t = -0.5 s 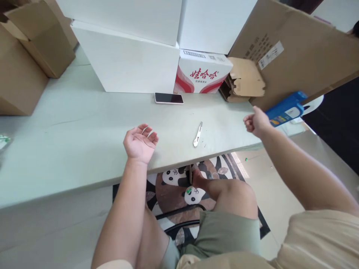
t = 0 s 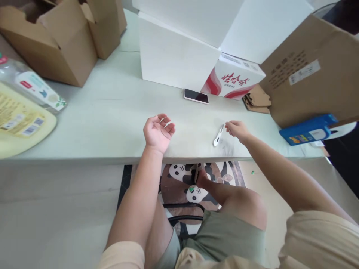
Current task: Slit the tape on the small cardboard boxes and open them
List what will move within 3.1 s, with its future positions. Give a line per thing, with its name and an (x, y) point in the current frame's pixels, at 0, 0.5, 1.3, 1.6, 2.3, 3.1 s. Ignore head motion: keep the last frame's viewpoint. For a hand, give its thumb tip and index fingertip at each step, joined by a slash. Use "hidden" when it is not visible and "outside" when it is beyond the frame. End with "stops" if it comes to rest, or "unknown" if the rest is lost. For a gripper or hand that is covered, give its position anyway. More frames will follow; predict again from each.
white-edged smartphone: (196, 96) (194, 96) (194, 102) (192, 96) (182, 93) hidden
left hand: (157, 115)/(163, 116) (153, 113)/(159, 113) (160, 112)/(165, 112) (158, 113)/(163, 112) (127, 112)/(137, 99) (106, 119)/(111, 122)
right hand: (226, 123)/(226, 128) (200, 104)/(197, 95) (194, 109)/(195, 99) (193, 104)/(193, 93) (125, 128)/(116, 122) (62, 67)/(42, 41)

